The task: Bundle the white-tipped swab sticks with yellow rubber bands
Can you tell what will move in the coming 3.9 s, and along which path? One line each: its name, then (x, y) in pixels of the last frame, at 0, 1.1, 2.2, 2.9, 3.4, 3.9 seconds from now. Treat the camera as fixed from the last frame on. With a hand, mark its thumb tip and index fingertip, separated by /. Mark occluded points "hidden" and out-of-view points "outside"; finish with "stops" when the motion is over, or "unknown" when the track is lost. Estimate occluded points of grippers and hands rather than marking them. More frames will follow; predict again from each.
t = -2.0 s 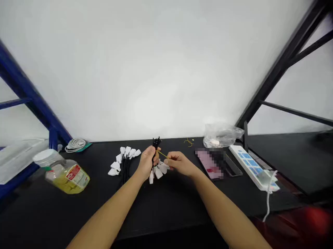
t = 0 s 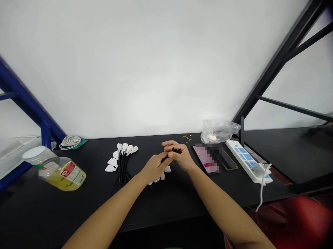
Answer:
bunch of white-tipped black swab sticks: (164, 163) (166, 144) (169, 133) stops
yellow rubber band: (170, 151) (168, 136) (171, 128) stops
left hand: (171, 158)/(173, 159) (159, 149)/(153, 139) (144, 151)/(140, 155) (141, 153)/(146, 152) (135, 138)/(138, 134) (163, 152)/(164, 147)
right hand: (166, 154)/(165, 150) (165, 135)/(169, 139) (184, 151)/(179, 147) (177, 152)/(176, 152) (173, 153)/(173, 151) (161, 157)/(163, 161)

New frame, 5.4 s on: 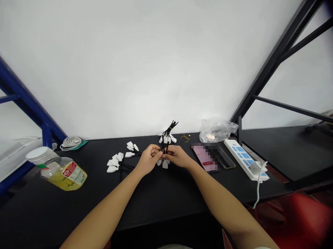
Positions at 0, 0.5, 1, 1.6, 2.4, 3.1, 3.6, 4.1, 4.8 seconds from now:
bunch of white-tipped black swab sticks: (124, 160) (124, 160) (170, 152) (164, 152) (169, 149) (168, 152) (166, 154) (168, 151) (168, 152)
left hand: (162, 152)/(160, 150) (153, 149)/(154, 148) (146, 145)/(147, 145) (162, 153)/(160, 153) (141, 154)/(145, 156) (165, 156)/(164, 155) (165, 156)/(165, 155) (149, 152)/(153, 150) (156, 148)/(157, 146)
right hand: (162, 155)/(163, 157) (169, 151)/(168, 151) (166, 150)/(167, 152) (162, 153)/(163, 154) (166, 150)/(173, 152) (166, 153)/(166, 152) (165, 151)/(166, 152) (167, 148)/(168, 151) (166, 149)/(166, 148)

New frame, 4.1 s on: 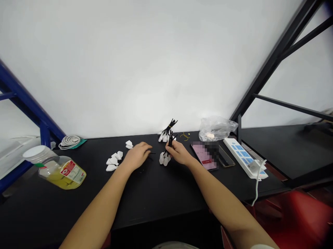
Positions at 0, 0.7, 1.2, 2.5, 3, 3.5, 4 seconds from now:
left hand: (149, 151)/(153, 149) (155, 147)/(156, 145) (163, 152)/(164, 152) (157, 149)/(155, 150) (157, 162)/(158, 159) (140, 163)/(141, 163) (144, 154)/(145, 155)

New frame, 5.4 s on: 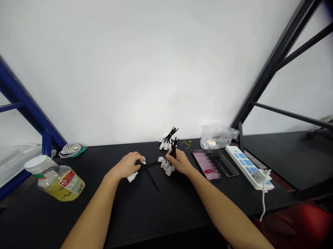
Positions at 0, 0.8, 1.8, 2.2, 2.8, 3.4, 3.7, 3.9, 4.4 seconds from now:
bunch of white-tipped black swab sticks: (170, 158) (169, 159) (171, 159) (169, 162) (171, 160) (170, 160) (170, 160) (169, 161) (165, 165)
left hand: (139, 165)/(145, 163) (164, 162)/(163, 161) (146, 152)/(145, 154) (160, 161)/(161, 161) (147, 155)/(147, 157) (147, 159)/(147, 156) (143, 157)/(142, 159) (160, 158)/(159, 160) (165, 175)/(168, 155)
right hand: (167, 155)/(168, 157) (169, 153)/(168, 157) (167, 154)/(168, 158) (165, 155)/(169, 159) (167, 153)/(170, 157) (166, 155)/(168, 158) (167, 154)/(169, 158) (165, 158)/(165, 157) (156, 166)/(159, 166)

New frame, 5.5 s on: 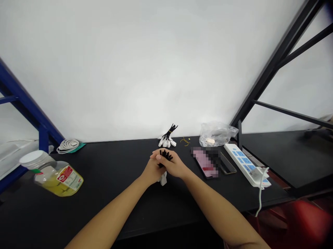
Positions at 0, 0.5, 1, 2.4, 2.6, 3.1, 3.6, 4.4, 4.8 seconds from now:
bunch of white-tipped black swab sticks: (164, 165) (153, 162) (136, 154) (151, 163) (153, 163) (150, 164) (151, 160) (155, 161) (155, 162)
yellow rubber band: hidden (182, 142) (183, 140) (162, 153) (161, 152) (158, 154) (156, 157) (161, 152) (164, 150)
left hand: (166, 165)/(171, 160) (162, 155)/(159, 158) (140, 141)/(137, 152) (161, 156)/(157, 158) (161, 160)/(159, 160) (163, 161)/(164, 157) (160, 151)/(156, 156) (162, 155)/(161, 158) (164, 157)/(163, 160)
right hand: (156, 156)/(152, 157) (172, 146)/(173, 145) (183, 138)/(182, 138) (166, 149)/(168, 148) (168, 148)/(170, 142) (152, 172)/(153, 162) (156, 165)/(165, 170) (166, 152)/(162, 145) (164, 155)/(164, 145)

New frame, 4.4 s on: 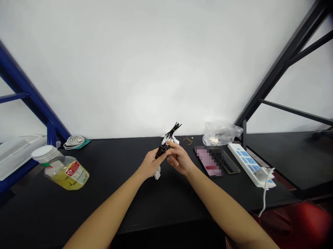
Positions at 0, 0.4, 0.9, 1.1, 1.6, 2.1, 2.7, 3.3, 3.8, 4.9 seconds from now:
bunch of white-tipped black swab sticks: (171, 134) (171, 134) (171, 134) (171, 134) (171, 134) (171, 134) (171, 134) (171, 134) (171, 134) (167, 144)
bunch of white-tipped black swab sticks: (159, 158) (159, 159) (160, 158) (160, 158) (160, 158) (161, 159) (158, 164) (154, 160) (146, 136) (144, 141)
yellow rubber band: (165, 150) (169, 148) (163, 153) (161, 154) (167, 150) (168, 146) (161, 149) (156, 152) (146, 132) hidden
left hand: (166, 153)/(165, 156) (168, 155)/(167, 158) (167, 156)/(167, 155) (164, 156)/(162, 150) (164, 151)/(165, 154) (167, 154)/(167, 156) (171, 158)/(173, 156) (156, 156)/(155, 158) (147, 136)/(149, 133) (149, 148)/(145, 145)
right hand: (170, 150)/(166, 144) (168, 153)/(168, 143) (162, 156)/(163, 152) (162, 157)/(163, 155) (177, 146)/(175, 149) (176, 143)/(170, 143) (163, 165)/(167, 154) (171, 148)/(171, 144) (168, 151)/(168, 146) (163, 160)/(158, 153)

